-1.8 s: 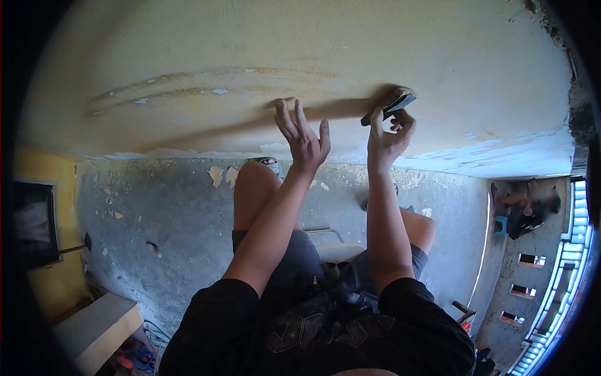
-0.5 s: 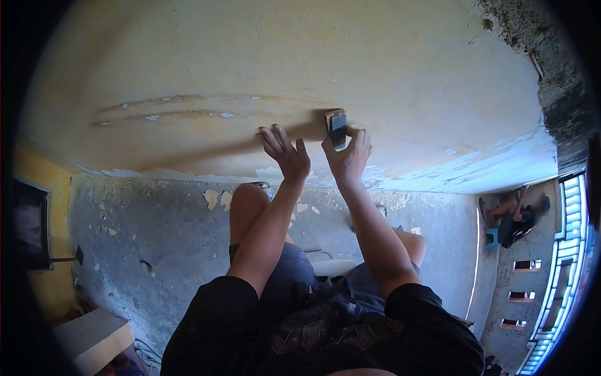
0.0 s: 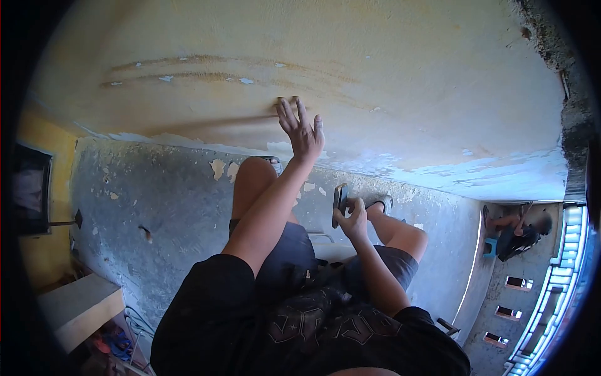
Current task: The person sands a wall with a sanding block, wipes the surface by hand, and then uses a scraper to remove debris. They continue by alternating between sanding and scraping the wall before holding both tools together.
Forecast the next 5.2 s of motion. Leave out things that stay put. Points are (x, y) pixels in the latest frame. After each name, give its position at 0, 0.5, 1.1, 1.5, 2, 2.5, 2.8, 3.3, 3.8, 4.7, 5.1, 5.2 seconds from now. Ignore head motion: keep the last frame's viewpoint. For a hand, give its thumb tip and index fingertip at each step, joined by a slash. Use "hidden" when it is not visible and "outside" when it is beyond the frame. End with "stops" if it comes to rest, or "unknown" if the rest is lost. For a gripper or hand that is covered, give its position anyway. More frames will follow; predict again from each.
tan sanding block: (336, 205) (331, 208) (342, 200) (349, 199) (341, 199) (331, 200) (330, 198) (337, 194) (370, 172) (372, 163) stops
dark flat scraper: (343, 201) (337, 205) (349, 197) (357, 196) (347, 197) (337, 198) (337, 195) (344, 191) (377, 172) (379, 168) (390, 172) (389, 174)
left hand: (320, 117)/(295, 98) (319, 117)/(294, 98) (323, 115)/(296, 98) (332, 125)/(306, 106) (339, 126)/(307, 105) (339, 127)/(308, 107) (345, 126)/(314, 106) (331, 126)/(310, 108) (347, 137)/(331, 115) (376, 161)/(374, 160) (377, 159)/(374, 160) (372, 159)/(367, 161)
right hand: (336, 211)/(347, 202) (331, 212)/(341, 205) (343, 204)/(351, 197) (351, 202)/(357, 197) (342, 202)/(349, 198) (332, 203)/(342, 198) (330, 200)/(340, 196) (336, 197)/(347, 193) (366, 178)/(380, 175) (371, 175)/(393, 161) (389, 182)/(404, 162) (392, 184)/(404, 164)

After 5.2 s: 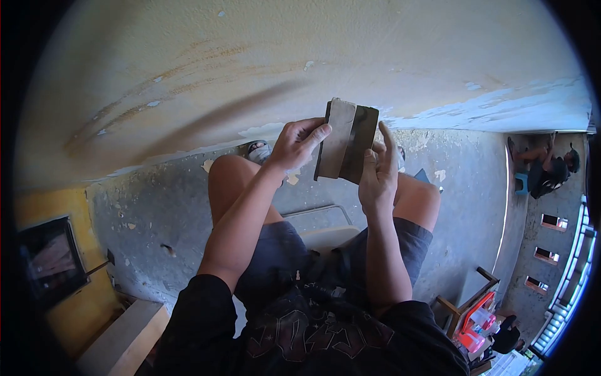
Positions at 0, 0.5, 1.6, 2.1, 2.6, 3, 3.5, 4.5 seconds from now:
tan sanding block: (336, 138) (350, 141) (321, 119) (323, 95) (322, 95) (318, 98) (323, 94) (243, 79)
dark flat scraper: (361, 143) (372, 141) (301, 130) (294, 117) (293, 116) (293, 117) (293, 116) (275, 142)
left hand: (329, 130)/(330, 131) (343, 130)/(347, 129) (302, 102)/(298, 101) (282, 104)/(279, 103) (280, 104)/(277, 100) (280, 104)/(274, 105) (279, 104)/(276, 103) (279, 111)/(277, 113)
right hand: (367, 155)/(377, 125) (344, 157)/(367, 137) (324, 126)/(334, 111) (323, 99)/(334, 89) (321, 101)/(331, 90) (315, 105)/(328, 90) (320, 101)/(333, 93) (235, 76)/(255, 63)

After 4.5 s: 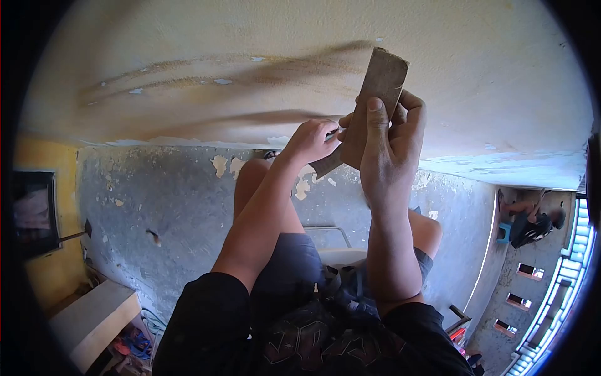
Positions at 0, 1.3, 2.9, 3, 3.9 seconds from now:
tan sanding block: (375, 105) (285, 146) (297, 119) (344, 133) (466, 186)
dark flat scraper: (329, 160) (355, 142) (348, 142) (361, 134) (371, 153)
left hand: (342, 133)/(336, 133) (337, 132)/(340, 135) (336, 129)/(337, 127) (331, 129)/(336, 128) (373, 139)/(361, 141)
right hand: (376, 102)/(384, 95) (287, 137)/(284, 131) (293, 131)/(310, 112) (338, 139)/(355, 125) (468, 182)/(468, 178)

